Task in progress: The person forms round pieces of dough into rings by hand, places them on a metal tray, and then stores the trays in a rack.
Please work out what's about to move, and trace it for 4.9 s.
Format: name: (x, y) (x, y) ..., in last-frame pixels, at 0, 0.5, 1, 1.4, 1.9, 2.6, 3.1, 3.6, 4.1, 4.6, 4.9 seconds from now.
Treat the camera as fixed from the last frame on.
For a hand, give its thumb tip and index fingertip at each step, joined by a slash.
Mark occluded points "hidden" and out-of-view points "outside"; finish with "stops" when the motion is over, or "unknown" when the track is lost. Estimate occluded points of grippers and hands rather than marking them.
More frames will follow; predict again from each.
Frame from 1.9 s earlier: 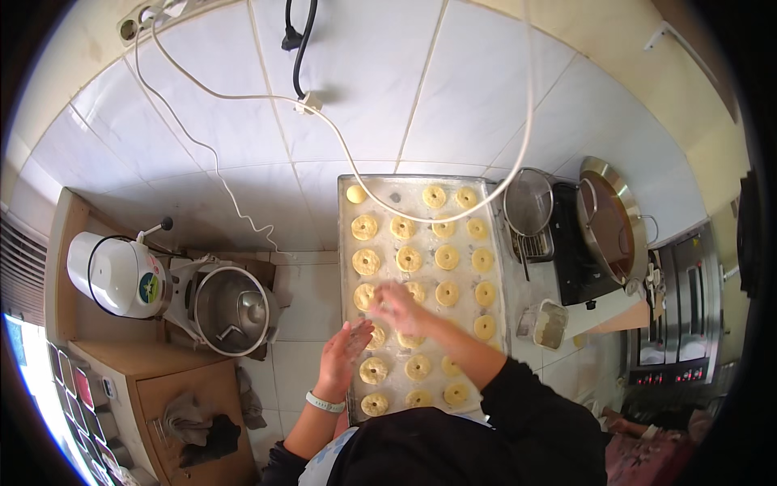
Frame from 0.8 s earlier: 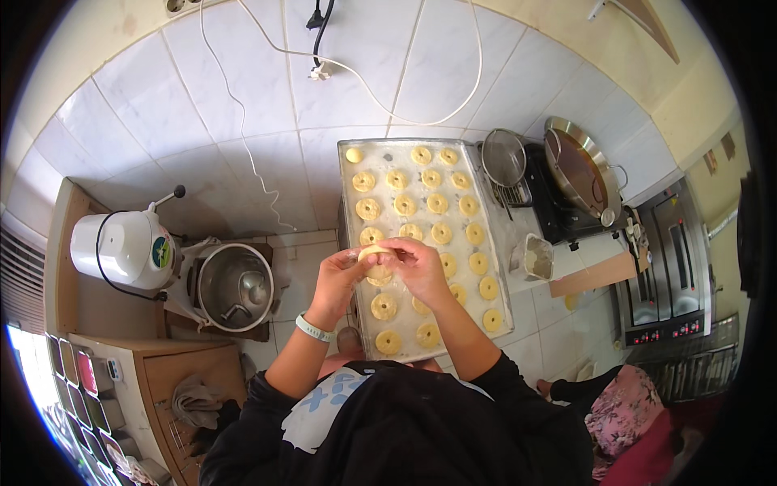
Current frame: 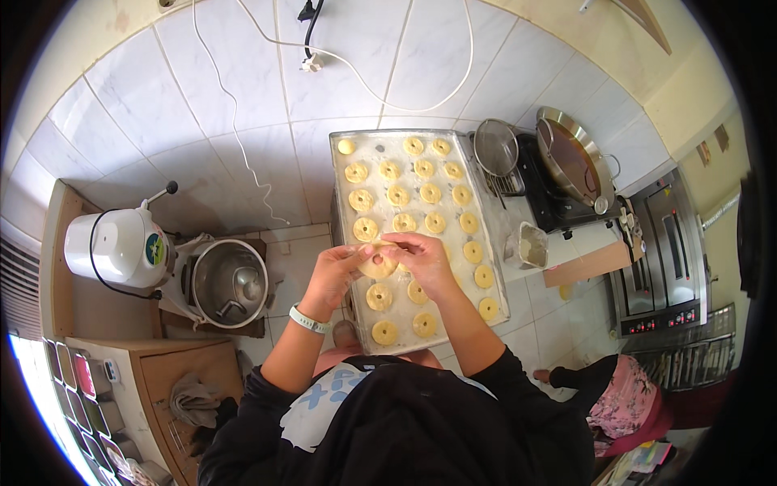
yellow dough ring: (378, 260) (381, 261) (393, 254) (404, 251) (398, 184) (383, 148) stops
left hand: (365, 246)/(372, 245) (369, 247)/(376, 249) (384, 239)/(388, 246) (393, 236)/(395, 245) (329, 238)/(326, 236) (297, 280)/(303, 280) (339, 246)/(344, 248) (371, 229)/(392, 237) (292, 241)/(325, 235) (287, 281)/(305, 270) (283, 283)/(300, 274)
right hand: (386, 253)/(381, 241) (393, 254)/(390, 240) (405, 249)/(399, 238) (405, 242)/(399, 232) (398, 183)/(394, 182) (485, 168)/(485, 163) (518, 251)/(517, 249) (482, 232)/(482, 220) (337, 160)/(343, 138) (346, 164)/(341, 141) (359, 155)/(350, 148)

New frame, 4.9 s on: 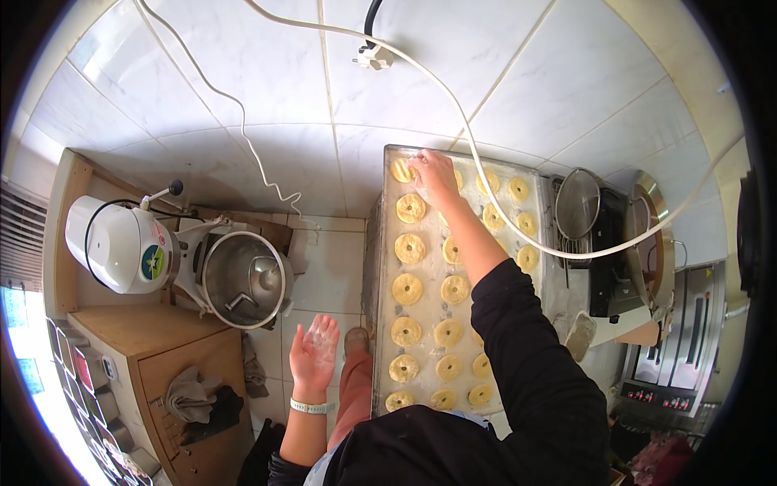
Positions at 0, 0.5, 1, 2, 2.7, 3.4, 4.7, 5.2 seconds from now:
yellow dough piece: (402, 170) (403, 168) (389, 324) (420, 378) (480, 417) (517, 426) (439, 220) (413, 171)
left hand: (297, 328)/(319, 316) (304, 331)/(322, 322) (366, 319)/(386, 317) (412, 357)/(415, 340) (471, 389)/(475, 376) (503, 396)/(501, 387) (278, 332)/(288, 323) (272, 327)/(282, 325)
right hand: (419, 175)/(409, 164) (409, 181)/(408, 168) (389, 330)/(396, 316) (432, 369)/(434, 350) (492, 388)/(492, 366) (522, 413)/(519, 397) (437, 217)/(434, 209) (443, 162)/(443, 155)

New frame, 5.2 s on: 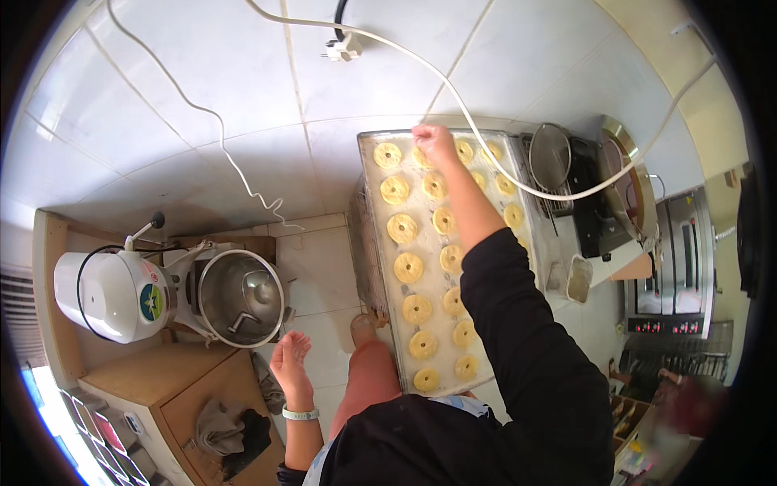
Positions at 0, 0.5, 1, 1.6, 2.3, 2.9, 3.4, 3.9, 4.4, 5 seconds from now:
yellow dough ring: (433, 186) (435, 190) (422, 289) (440, 326) (441, 333) (439, 325) (442, 191) (436, 184) stops
left hand: (285, 338)/(295, 333) (311, 307)/(319, 305) (407, 287)/(408, 279) (425, 313)/(429, 307) (427, 311)/(432, 314) (435, 307)/(433, 308) (347, 307)/(343, 297) (358, 347)/(358, 351) (397, 407)/(380, 402) (434, 376)/(435, 369)
right hand: (415, 141)/(413, 135) (434, 190)/(439, 176) (426, 291)/(419, 271) (446, 315)/(439, 301) (443, 321)/(437, 301) (439, 317)/(433, 293) (440, 190)/(437, 182) (542, 217)/(545, 207) (549, 311)/(551, 307) (529, 327)/(527, 330)

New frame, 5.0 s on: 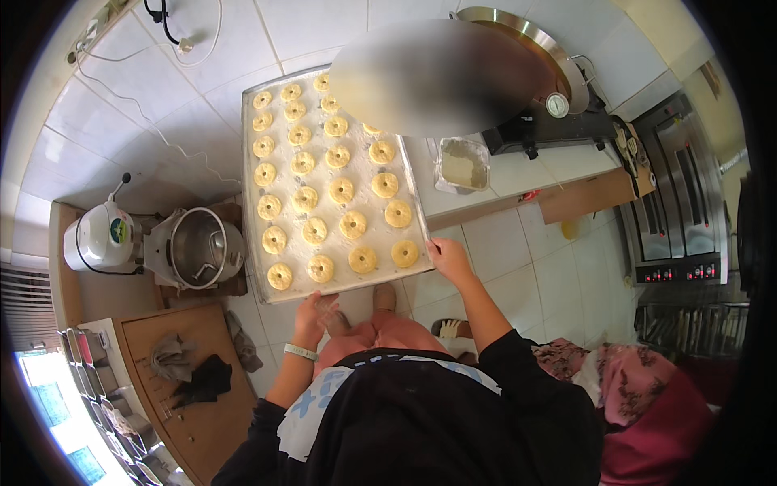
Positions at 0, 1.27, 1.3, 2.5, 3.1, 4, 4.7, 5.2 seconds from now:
yellow dough ring: (290, 92) hidden hidden (370, 123) (353, 132) (358, 121) (476, 146) (587, 281)
yellow dough piece: (262, 100) hidden hidden (349, 105) (331, 111) (345, 97) (478, 112) (599, 252)
yellow dough ring: (294, 111) hidden hidden (352, 138) (338, 144) (338, 133) (448, 146) (581, 275)
metal tray of dough rings: (325, 170) (311, 205) (309, 207) (314, 199) (312, 189) (292, 180) (378, 167) (533, 259)
left hand: (317, 292)/(326, 288) (261, 323)/(276, 316) (257, 324)/(271, 318) (223, 295)/(242, 302) (257, 151)/(259, 169) (238, 162)/(244, 175) (206, 154)/(219, 163) (445, 177)/(429, 188)
right hand: (428, 243)/(433, 249) (424, 227)/(432, 227) (424, 216)/(434, 218) (420, 137)/(431, 146) (411, 139)/(415, 146) (413, 135)/(416, 142) (542, 220)/(538, 222) (613, 355)/(608, 357)

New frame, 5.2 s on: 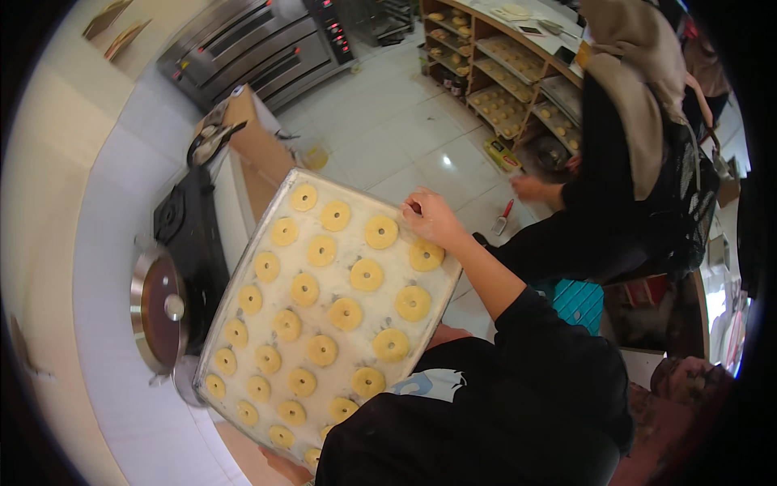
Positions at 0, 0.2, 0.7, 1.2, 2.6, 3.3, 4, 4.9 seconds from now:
yellow dough ring: (335, 215) (409, 135) (453, 84) (444, 71) (481, 114) hidden hidden hidden
yellow dough piece: (303, 198) (380, 113) (435, 67) (433, 57) (471, 104) hidden hidden hidden
yellow dough ring: (321, 250) (394, 164) (440, 97) (431, 77) (473, 121) hidden hidden hidden
metal tray of dough rings: (306, 330) (382, 236) (418, 128) (402, 87) (453, 136) (470, 120) (479, 123) (492, 125)
metal tray of dough balls: (498, 109) (498, 109) (498, 109) (498, 109) hidden hidden hidden (465, 119)
left hand: (256, 449)/(267, 436) (274, 417)/(288, 400) (290, 242)/(300, 253) (304, 116)/(309, 132) (409, 153)/(411, 164) (447, 149)/(448, 153) (473, 136)/(472, 142) (458, 147)/(457, 151)
right hand: (405, 211)/(410, 212) (474, 139)/(475, 142) (497, 100)/(499, 105) (475, 88)/(479, 98) (496, 129)/(499, 132) (444, 128)/(442, 134) (470, 121)/(473, 124) (498, 160)/(498, 169)

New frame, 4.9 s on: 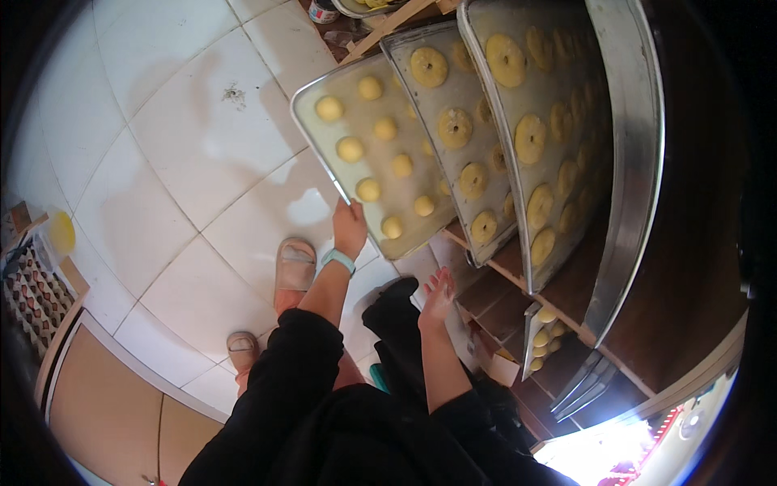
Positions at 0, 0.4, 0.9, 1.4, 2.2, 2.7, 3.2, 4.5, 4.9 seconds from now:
metal tray of dough balls: (388, 152) (301, 211) (168, 348) hidden outside outside outside outside outside
left hand: (355, 199)/(353, 201) (241, 271)/(251, 265) (163, 396)/(175, 386) outside outside outside outside outside outside
right hand: (448, 270)/(442, 268) (427, 250)/(401, 233) (335, 333)/(315, 304) outside outside outside outside outside outside

